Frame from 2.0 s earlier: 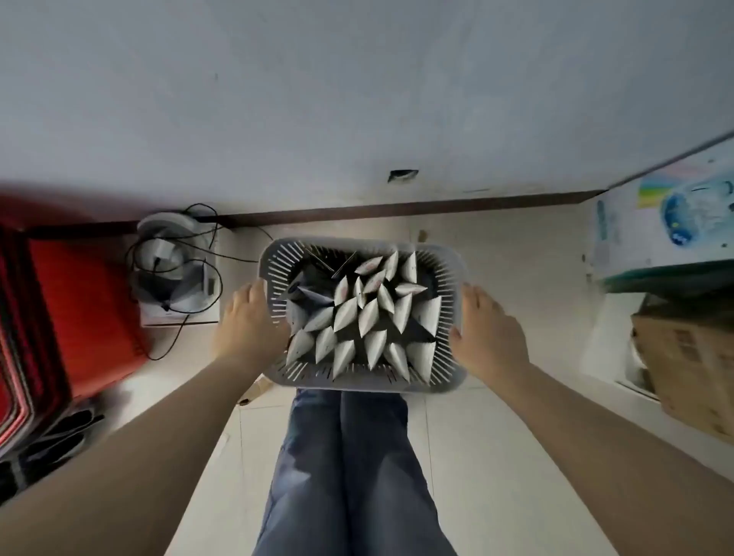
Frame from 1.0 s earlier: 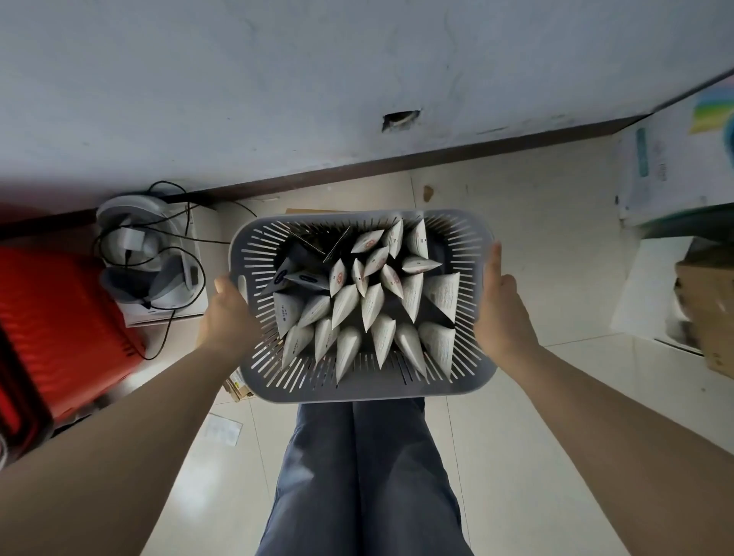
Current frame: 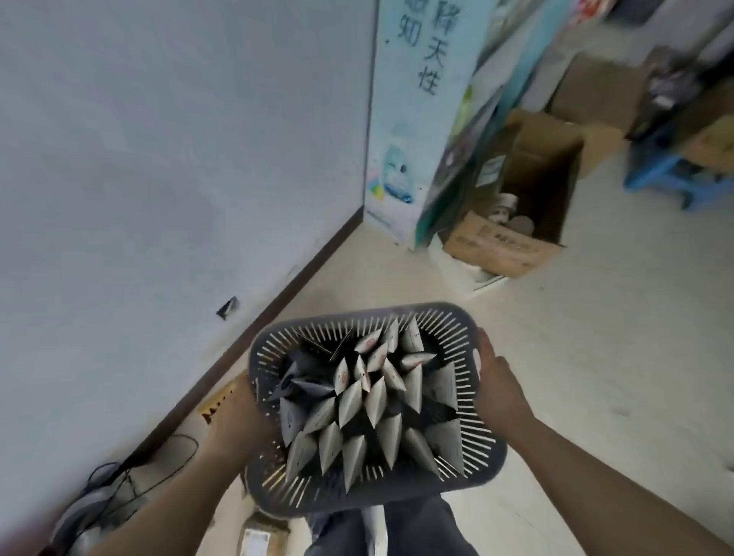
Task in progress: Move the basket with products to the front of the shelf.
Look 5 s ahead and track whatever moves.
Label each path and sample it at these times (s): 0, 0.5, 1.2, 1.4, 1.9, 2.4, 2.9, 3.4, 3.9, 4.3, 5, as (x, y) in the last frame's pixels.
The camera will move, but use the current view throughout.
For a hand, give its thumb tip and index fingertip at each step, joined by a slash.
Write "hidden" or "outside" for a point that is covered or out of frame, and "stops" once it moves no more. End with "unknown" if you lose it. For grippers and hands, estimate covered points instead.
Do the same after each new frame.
gray plastic basket: (373, 410) (601, 371) outside outside outside outside outside outside outside outside outside
left hand: (282, 397)/(271, 401) (500, 309)/(477, 306) (722, 189)/(728, 185) outside outside outside outside outside outside outside outside
right hand: (464, 374)/(479, 323) (699, 400)/(713, 363) outside outside outside outside outside outside outside outside outside

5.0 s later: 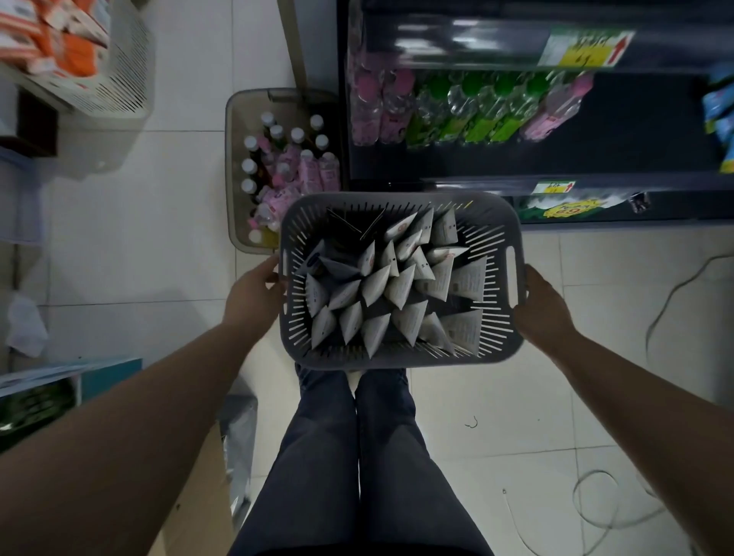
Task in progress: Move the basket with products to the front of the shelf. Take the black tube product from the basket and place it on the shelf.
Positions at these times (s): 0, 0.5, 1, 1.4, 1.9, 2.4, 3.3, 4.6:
black tube with purple stripe: (344, 225) (344, 225) (345, 225) (345, 224) (347, 224) (463, 49) hidden hidden
black tube with orange stripe: (372, 225) (372, 225) (375, 223) (380, 219) (400, 207) (599, 41) hidden hidden
left hand: (284, 279)/(293, 252) (295, 318)/(291, 286) (344, 259)/(345, 236) (334, 254)/(340, 250) (334, 220)/(358, 200) outside unknown
right hand: (497, 298)/(502, 281) (409, 266)/(396, 254) (383, 240)/(372, 236) (413, 254)/(400, 246) (428, 158)/(408, 171) outside unknown

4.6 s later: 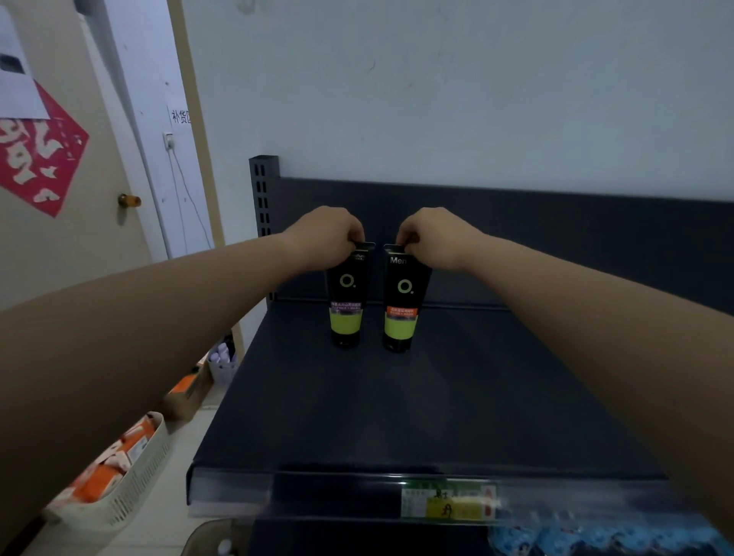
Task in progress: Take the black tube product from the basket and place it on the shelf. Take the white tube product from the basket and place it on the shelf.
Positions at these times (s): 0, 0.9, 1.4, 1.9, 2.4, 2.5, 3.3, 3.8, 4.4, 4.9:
black tube with purple stripe: (346, 295) (356, 272) stops
left hand: (349, 238)/(361, 240) (309, 286)/(318, 241) (160, 459)/(158, 381) outside outside outside outside outside outside outside
right hand: (414, 241)/(398, 245) (349, 276)/(358, 230) (202, 445)/(214, 369) outside outside outside outside outside outside outside

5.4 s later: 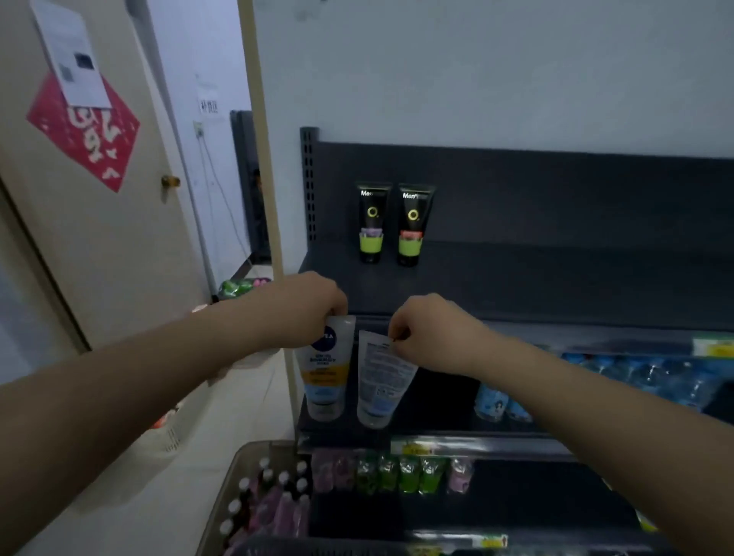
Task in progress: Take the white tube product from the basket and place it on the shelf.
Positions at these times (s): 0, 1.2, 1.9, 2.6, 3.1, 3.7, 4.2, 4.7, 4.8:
white and yellow Nivea tube: (326, 367) (377, 239) (374, 241) (374, 241) (372, 243) (372, 243) (372, 234) stops
white and yellow Nivea tube: (382, 379) (426, 240) (426, 243) (422, 249) (417, 246) stops
left hand: (323, 314)/(341, 318) (375, 206)/(384, 209) (372, 207)/(381, 209) (375, 204)/(376, 207) (373, 204)/(375, 207) (370, 202)/(377, 206) (367, 213)/(371, 193) (314, 271)/(300, 234) (296, 291)/(277, 253)
right hand: (396, 338)/(398, 352) (437, 205)/(438, 211) (443, 192)/(440, 202) (422, 216)/(420, 217) (417, 213)/(413, 214) (415, 220)/(407, 211) (402, 214)/(397, 183) (333, 254)/(316, 215) (314, 274)/(294, 233)

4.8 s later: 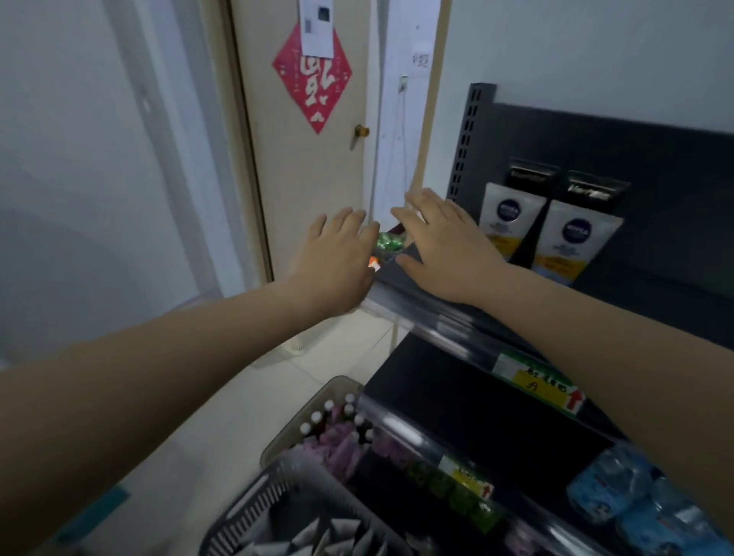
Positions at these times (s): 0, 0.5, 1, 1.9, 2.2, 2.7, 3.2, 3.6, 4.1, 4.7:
white tube with blue print: hidden outside hidden hidden hidden (246, 548) (266, 521) outside outside hidden
white tube with blue print: hidden (257, 551) (257, 551) (261, 547) (261, 547) (266, 531) (307, 515) outside outside hidden
left hand: (375, 265)/(373, 220) (250, 400)/(251, 348) (208, 518)/(227, 475) outside (225, 555)/outside (221, 540)/(228, 538) (247, 505)/(257, 495) (353, 481)/(369, 482) outside outside
right hand: (397, 253)/(394, 203) (259, 393)/(255, 344) (269, 487)/(259, 448) (270, 546)/(273, 545) (271, 538)/(276, 545) (276, 511)/(280, 519) (328, 488)/(332, 497) (475, 532)/(468, 545) outside outside

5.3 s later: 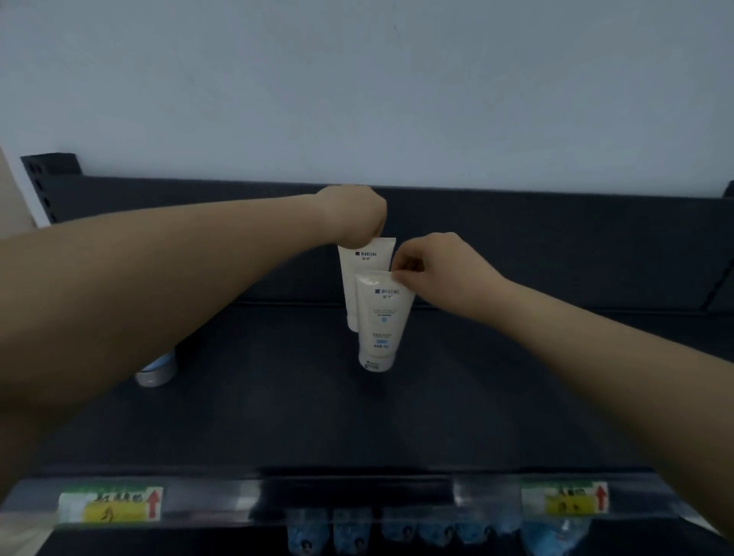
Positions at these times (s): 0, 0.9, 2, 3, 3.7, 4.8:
white tube with blue print: (362, 269) (366, 267) (375, 264) (393, 291) hidden hidden
white tube with blue print: (382, 320) (374, 309) (375, 306) (397, 335) hidden hidden
left hand: (359, 227)/(362, 244) (370, 240)/(367, 250) (375, 252)/(371, 257) (200, 445)/(181, 368) outside outside
right hand: (398, 267)/(392, 276) (386, 263)/(382, 270) (401, 256)/(394, 256) (226, 435)/(222, 349) outside outside

